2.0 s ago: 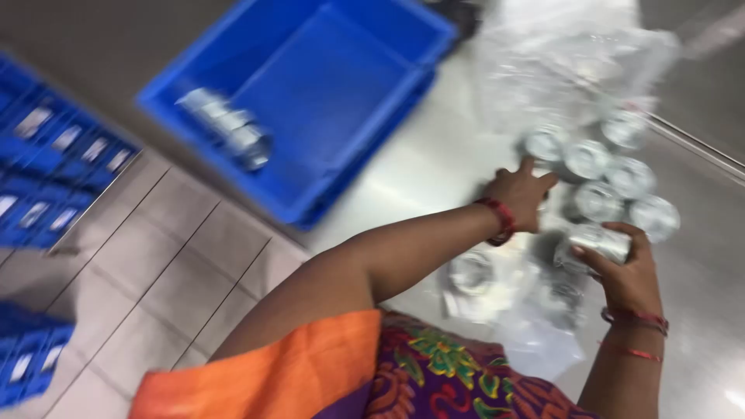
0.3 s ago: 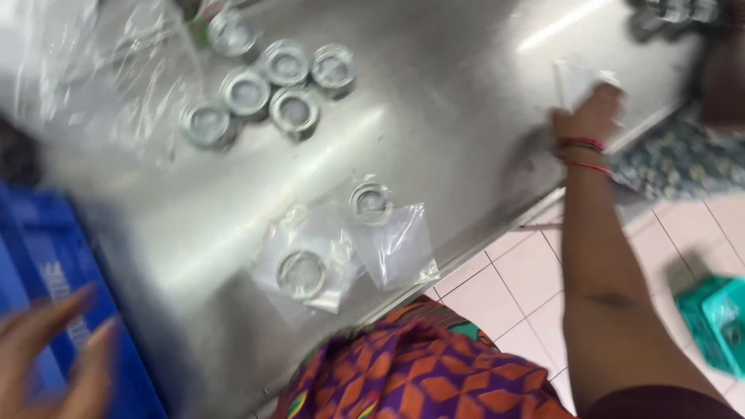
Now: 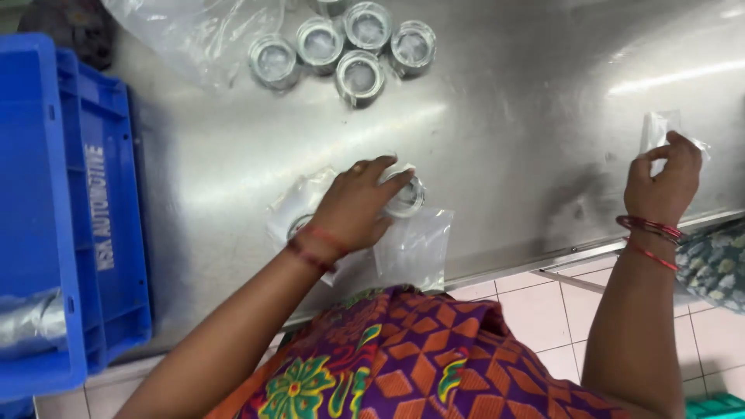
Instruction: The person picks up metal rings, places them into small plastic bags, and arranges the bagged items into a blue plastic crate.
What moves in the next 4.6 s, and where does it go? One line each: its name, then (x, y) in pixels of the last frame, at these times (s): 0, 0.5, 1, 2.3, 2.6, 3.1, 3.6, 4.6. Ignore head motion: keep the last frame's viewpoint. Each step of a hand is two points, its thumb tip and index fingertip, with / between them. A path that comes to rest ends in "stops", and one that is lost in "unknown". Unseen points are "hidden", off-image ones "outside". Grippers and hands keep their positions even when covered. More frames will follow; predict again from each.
bunch of four bagged metal rings: (364, 49) (364, 49) (364, 49) (341, 51) (327, 55) (375, 60) (92, 207) (38, 277)
bagged metal ring: (403, 193) (411, 194) (366, 162) (296, 248) stops
small clear plastic bag: (669, 137) (651, 142) (399, 214) (336, 242) stops
left hand: (384, 212)/(405, 169) (401, 221)/(409, 174) (379, 193)/(380, 146) (364, 119)/(329, 57) (341, 66)/(309, 25) (364, 103)/(344, 70) (38, 195)/(98, 179) (68, 242)/(64, 206)
right hand: (652, 161)/(656, 159) (650, 173)/(654, 173) (457, 198)/(462, 187) (352, 47)/outside (344, 80)/(322, 21) (390, 84)/(384, 35) (85, 185)/(72, 165) (393, 15)/outside

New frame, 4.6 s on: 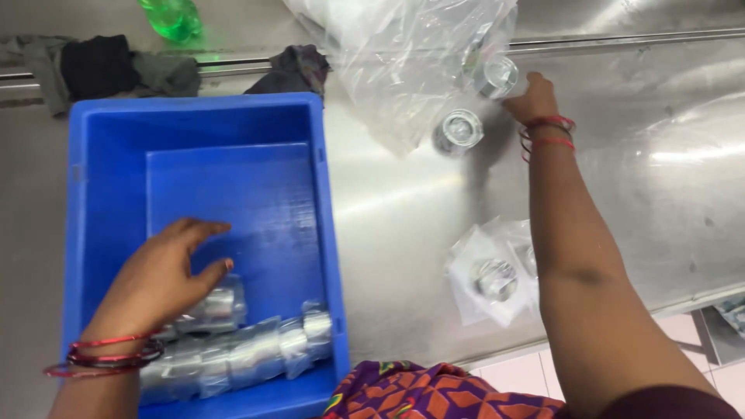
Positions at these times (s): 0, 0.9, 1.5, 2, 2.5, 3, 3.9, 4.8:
bunch of four bagged metal rings: (204, 306) (235, 282) (254, 280) (262, 277) (287, 289) (287, 289) (159, 348) (187, 340)
bagged metal ring: (459, 130) (431, 172) (317, 261) (325, 268) (334, 276) (334, 276) hidden hidden
bagged metal ring: (497, 77) (450, 159) (342, 257) (348, 263) (356, 270) (356, 270) hidden hidden
bagged metal ring: (495, 279) (495, 279) (495, 279) (495, 279) (495, 279) (457, 269) (289, 324) (250, 343)
bagged metal ring: (526, 291) (526, 291) (526, 291) (526, 291) (573, 245) (529, 258) (308, 327) (277, 338)
left hand: (239, 272)/(232, 238) (290, 222)/(282, 237) (343, 216)/(334, 218) (353, 281)/(354, 252) (489, 275)/(491, 251) (461, 276)/(428, 241) (299, 353)/(298, 290) (224, 300)/(213, 302)
right hand: (498, 102)/(516, 77) (440, 183)/(442, 137) (346, 257)/(340, 218) (377, 308)/(373, 247) (562, 269)/(549, 228) (517, 277)/(507, 230) (322, 347)/(319, 303) (273, 367)/(244, 307)

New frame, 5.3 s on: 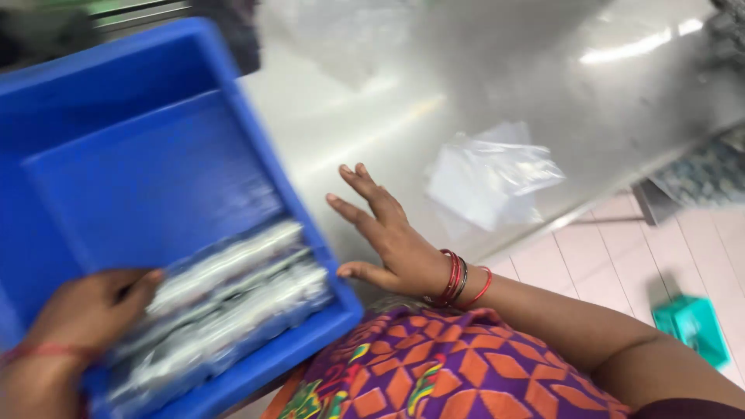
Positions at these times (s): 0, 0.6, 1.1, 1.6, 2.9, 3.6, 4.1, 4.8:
pile of small clear plastic bags: (491, 177) (469, 180) (469, 191) (445, 206) (541, 163) (464, 213) stops
small clear plastic bag: (518, 166) (485, 163) (499, 157) (458, 182) (540, 125) (433, 198) (422, 192) (421, 166)
left hand: (157, 278)/(149, 282) (319, 213)/(314, 188) (371, 195)/(361, 175) (386, 218)/(362, 201) (461, 156)/(456, 122) (423, 171)/(410, 162) (410, 141)/(409, 142) (375, 162)/(364, 154)
right hand: (339, 272)/(325, 205) (505, 183)/(502, 160) (515, 164)/(510, 151) (467, 208)/(469, 194) (563, 135)/(537, 126) (475, 198)/(471, 165) (453, 162)/(457, 153) (461, 154)/(454, 120)

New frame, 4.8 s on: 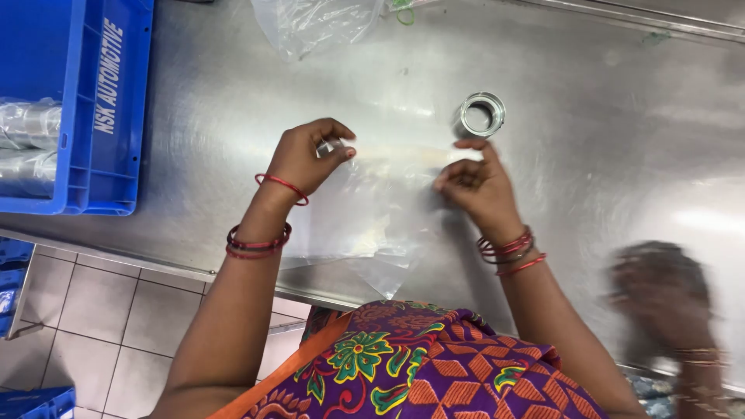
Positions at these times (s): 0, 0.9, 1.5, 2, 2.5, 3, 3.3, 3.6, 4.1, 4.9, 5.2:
metal ring: (480, 115) (480, 115) (462, 198) (454, 197) (437, 187) (442, 129) stops
dark grey wiping cloth: (659, 274) (659, 274) (659, 274) (659, 274) (659, 274) (595, 133) (486, 104) (508, 232) (439, 202) (543, 158) (602, 137)
pile of small clear plastic bags: (355, 227) (355, 227) (355, 227) (355, 227) (355, 227) (389, 233) (391, 236) (396, 245) (396, 280) (397, 270) (373, 228)
small clear plastic bag: (396, 180) (405, 202) (422, 218) (451, 194) (430, 185) hidden hidden hidden hidden hidden hidden
left hand: (355, 155)/(351, 144) (376, 172)/(385, 150) (420, 195)/(420, 190) (441, 186)/(440, 175) (409, 182)/(416, 175) (406, 231)/(408, 211) (384, 214)/(376, 178) (389, 225)/(376, 183) (390, 249)/(392, 244) (378, 235)/(375, 217) (375, 207)/(369, 170)
right hand: (438, 189)/(447, 155) (501, 159)/(516, 116) (461, 218)/(464, 173) (416, 195)/(420, 165) (429, 201)/(423, 183) (509, 115)/(545, 99) (444, 117)/(458, 82) (478, 241)/(483, 203) (433, 219)/(421, 183) (530, 169)/(520, 166) unknown

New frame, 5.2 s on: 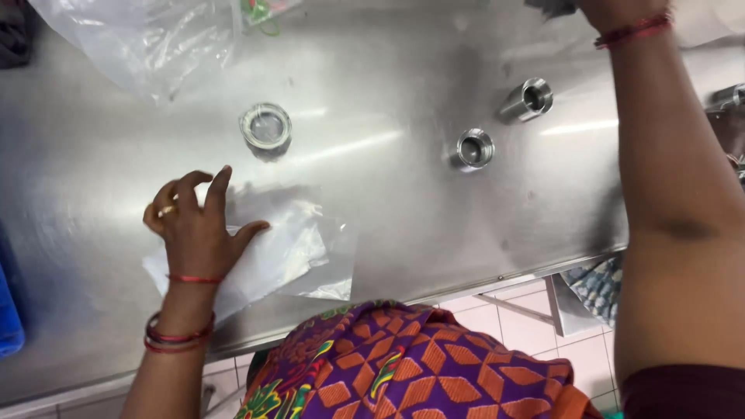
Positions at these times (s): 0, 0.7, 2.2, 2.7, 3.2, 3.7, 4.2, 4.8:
metal ring: (473, 149) (352, 220) (307, 127) stops
metal ring: hidden hidden (488, 175) (380, 219) (352, 239) (348, 211) (351, 139) (351, 139)
metal ring: hidden hidden (529, 143) (529, 143) (529, 143) (529, 143) (525, 150) (364, 224)
dark grey wiping cloth: (410, 103) (517, 24) stops
left hand: (267, 231)/(242, 199) (327, 212)/(324, 214) (324, 233)/(321, 225) (335, 233)/(336, 224) (336, 232)/(334, 215) (338, 219)/(332, 198) (324, 230)/(319, 229) (346, 226)/(344, 221)

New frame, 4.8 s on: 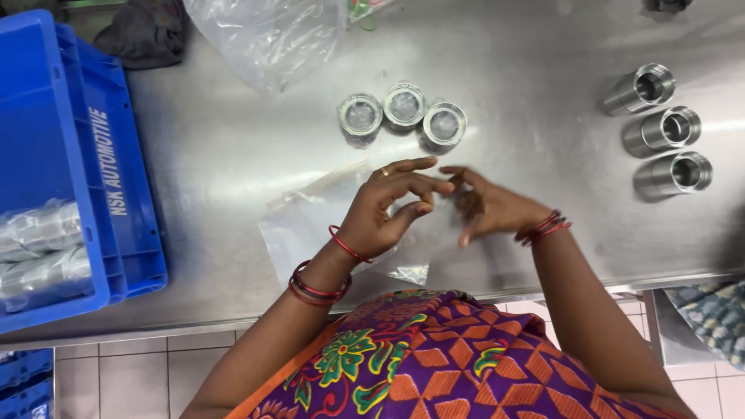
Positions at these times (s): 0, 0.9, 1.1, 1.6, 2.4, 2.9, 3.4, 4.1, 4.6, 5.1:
metal ring: (463, 200) (472, 172) (470, 144) (433, 119) stops
metal ring: (643, 88) (643, 88) (643, 88) (579, 118) (424, 205) (450, 197) (473, 111) stops
metal ring: (666, 129) (666, 129) (666, 129) (666, 129) (666, 129) (666, 129) (572, 147) (443, 224) (426, 199) (461, 68)
left hand: (431, 206)/(429, 200) (395, 202)/(390, 184) (403, 237)/(407, 229) (411, 217)/(409, 215) (411, 216)/(411, 197) (406, 211)/(400, 183) (393, 207)/(393, 206) (424, 211)/(425, 203) (408, 208)/(404, 188) (412, 234)/(411, 228)
right hand: (452, 237)/(438, 171) (474, 192)/(470, 173) (460, 184)/(462, 147) (565, 143)/(576, 99) (408, 212)/(413, 192) (441, 204)/(451, 189) (549, 166)/(565, 129) (410, 228)/(406, 193) (431, 212)/(432, 190) (575, 87)/(637, 42)

